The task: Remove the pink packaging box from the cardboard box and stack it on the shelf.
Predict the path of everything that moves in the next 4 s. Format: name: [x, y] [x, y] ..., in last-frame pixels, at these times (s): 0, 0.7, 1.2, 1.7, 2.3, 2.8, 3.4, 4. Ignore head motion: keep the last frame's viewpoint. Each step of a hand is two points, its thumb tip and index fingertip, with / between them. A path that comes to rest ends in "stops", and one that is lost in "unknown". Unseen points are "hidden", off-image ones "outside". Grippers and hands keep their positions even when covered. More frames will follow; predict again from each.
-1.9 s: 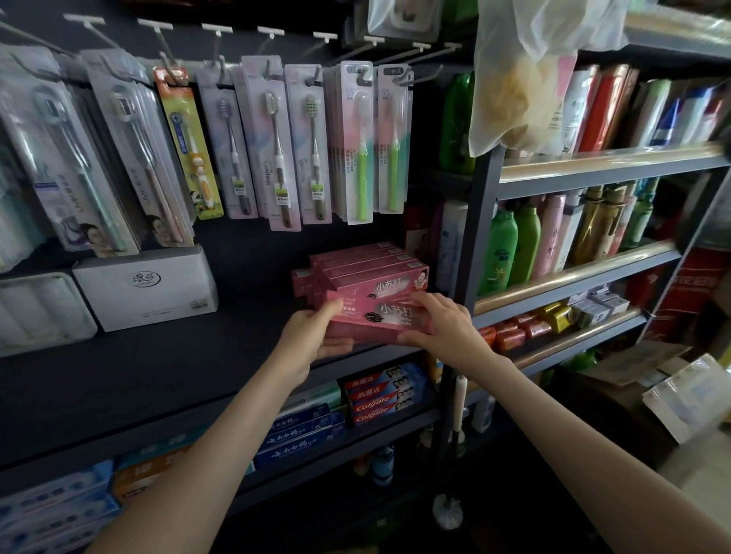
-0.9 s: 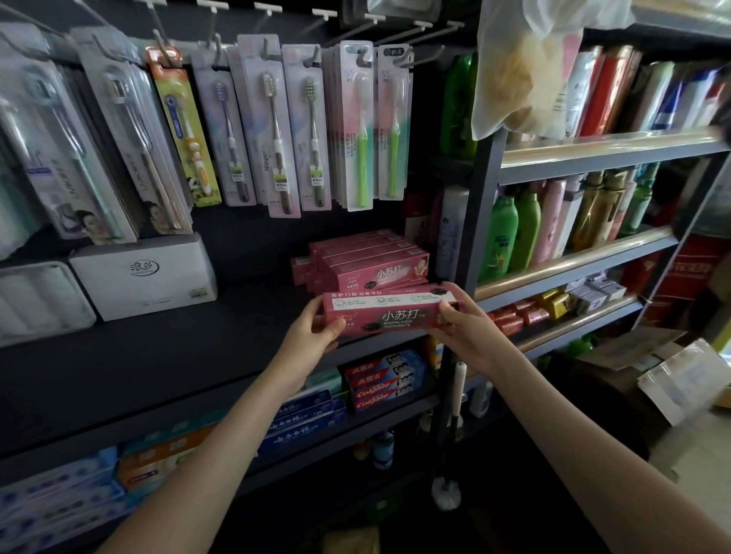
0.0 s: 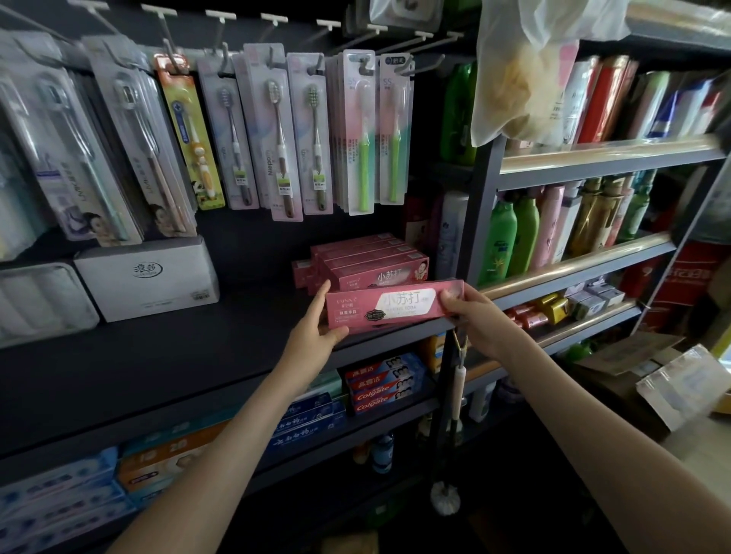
pink toothpaste box: [395, 305] [388, 288] stops
left hand: [347, 327]/[330, 279] [351, 293]/[335, 275] [371, 309]/[337, 283] [581, 530]/[578, 500] outside outside outside outside
right hand: [436, 295]/[429, 291] [425, 281]/[427, 268] [430, 296]/[446, 271] [631, 548]/[638, 523] outside outside outside outside

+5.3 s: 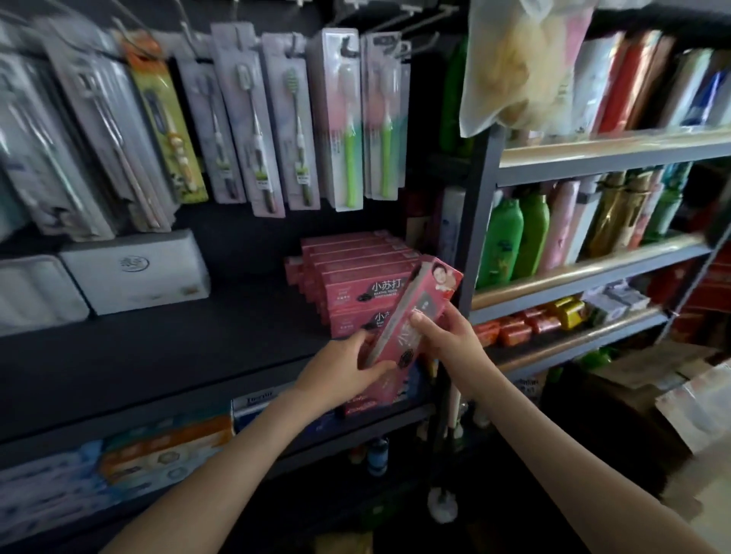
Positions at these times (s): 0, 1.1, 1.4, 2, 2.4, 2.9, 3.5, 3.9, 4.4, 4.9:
pink toothpaste box: [405, 331] [360, 283] [362, 267] [378, 253] [377, 249] [359, 227] [366, 263] [382, 299] [381, 262] [369, 249]
left hand: [397, 361]/[379, 335] [301, 286]/[304, 265] [302, 274]/[298, 261] [328, 273]/[316, 240] [330, 270]/[312, 246] [347, 263]/[338, 240] [354, 292]/[347, 276] [334, 299]/[330, 284] [325, 295]/[325, 267] [334, 252]/[328, 252]
right hand: [410, 316]/[411, 304] [410, 256]/[401, 276] [417, 264]/[414, 235] [422, 257]/[422, 222] [420, 242]/[423, 211] [376, 257]/[378, 216] [402, 271]/[385, 240] [419, 294]/[400, 267] [414, 267]/[399, 239] [396, 244]/[405, 214]

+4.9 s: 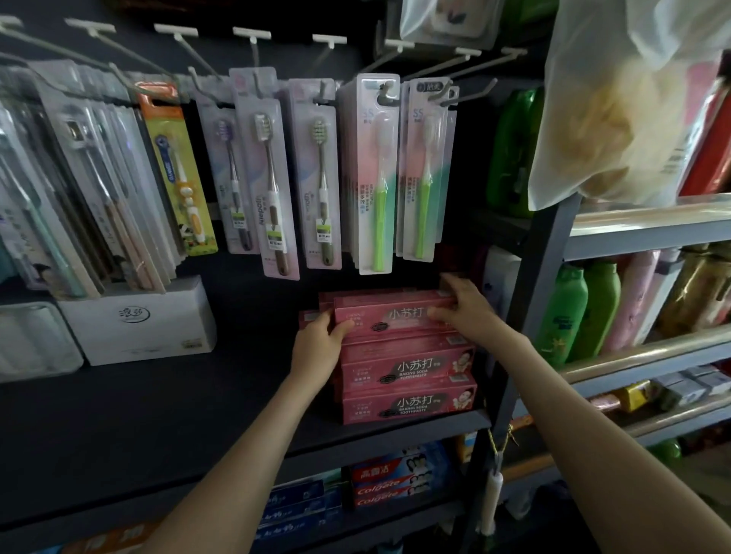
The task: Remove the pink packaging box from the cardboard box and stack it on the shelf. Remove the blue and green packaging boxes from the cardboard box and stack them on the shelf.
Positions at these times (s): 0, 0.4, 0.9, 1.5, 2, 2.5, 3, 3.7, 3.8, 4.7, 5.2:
left hand: [352, 318]/[346, 315] [352, 327]/[345, 319] [362, 347]/[354, 321] outside outside outside outside outside outside outside outside
right hand: [427, 310]/[438, 273] [438, 315]/[449, 299] [452, 335]/[476, 304] outside unknown

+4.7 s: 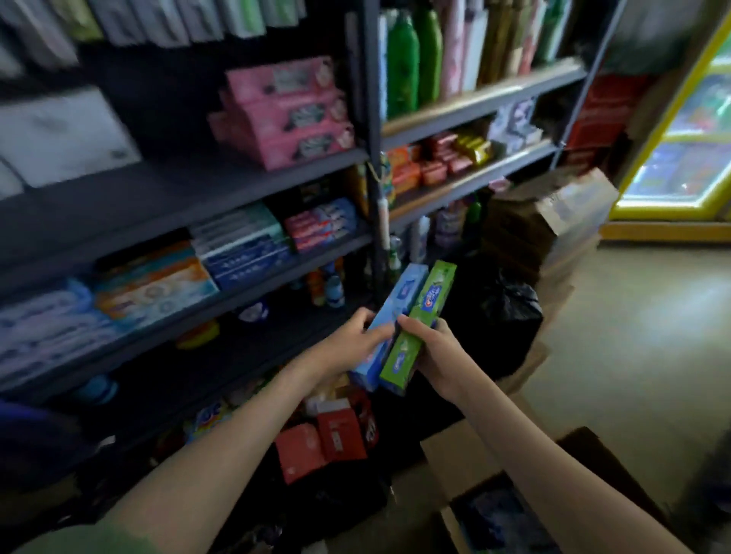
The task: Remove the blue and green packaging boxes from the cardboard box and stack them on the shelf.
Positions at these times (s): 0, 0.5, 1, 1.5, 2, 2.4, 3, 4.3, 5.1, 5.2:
blue Crest toothpaste box: [389, 323] [130, 288] [123, 240] [136, 212] [106, 197] [101, 179] [183, 150] [169, 139] [154, 134] [154, 134]
green Crest toothpaste box: [419, 324] [189, 264] [159, 221] [166, 221] [132, 222] [118, 197] [190, 163] [176, 156] [163, 148] [163, 148]
left hand: [397, 324]/[384, 333] [131, 270]/[146, 271] [123, 225]/[140, 232] [139, 214]/[161, 222] [146, 239]/[125, 222] [110, 231]/[89, 172] [185, 179]/[170, 153] [149, 157]/[134, 155] [140, 168]/[122, 142] [181, 171]/[171, 148]
right hand: [394, 322]/[401, 321] [185, 255]/[176, 258] [150, 199]/[140, 211] [163, 195]/[157, 215] [128, 204]/[159, 182] [130, 203]/[99, 147] [205, 159]/[202, 131] [215, 155]/[208, 127] [206, 163]/[199, 145] [229, 180]/[223, 167]

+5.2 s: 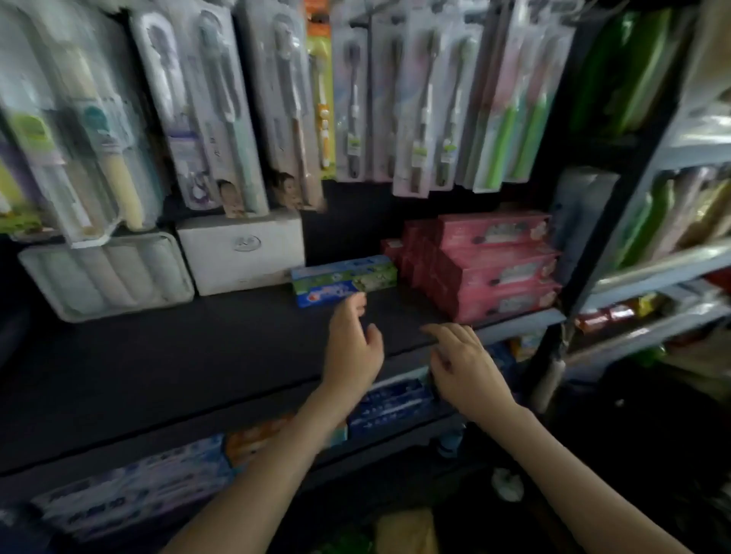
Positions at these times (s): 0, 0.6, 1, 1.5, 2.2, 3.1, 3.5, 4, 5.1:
green Crest toothpaste box: hidden hidden outside outside outside [477, 446] [358, 388] [338, 343] [338, 297]
left hand: [372, 322]/[363, 292] outside outside outside outside [456, 436]/[433, 422] [318, 381]/[303, 370] [359, 428]/[332, 401] [306, 309]/[295, 297]
right hand: [431, 345]/[421, 323] outside outside outside outside [512, 491]/[505, 445] [398, 415]/[394, 363] [314, 394]/[313, 373] [422, 353]/[418, 354]

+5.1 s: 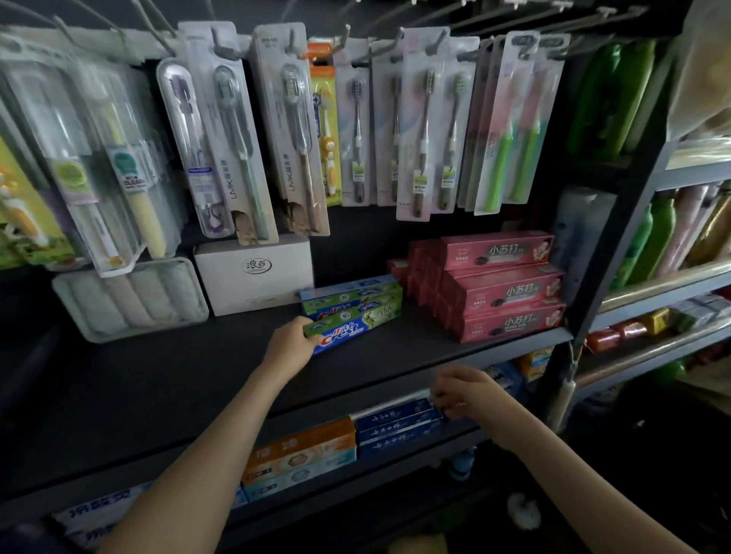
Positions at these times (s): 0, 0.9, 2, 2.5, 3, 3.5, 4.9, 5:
green Crest toothpaste box: [352, 323] [373, 318] stops
green Crest toothpaste box: outside outside outside outside outside outside [511, 387] [463, 359]
left hand: [321, 334]/[311, 322] [476, 420]/[476, 412] outside outside outside outside [475, 378]/[469, 380] [422, 349]/[419, 353]
right hand: [434, 380]/[429, 381] [508, 456]/[504, 451] outside outside outside outside [574, 382]/[566, 383] [531, 365]/[522, 358]

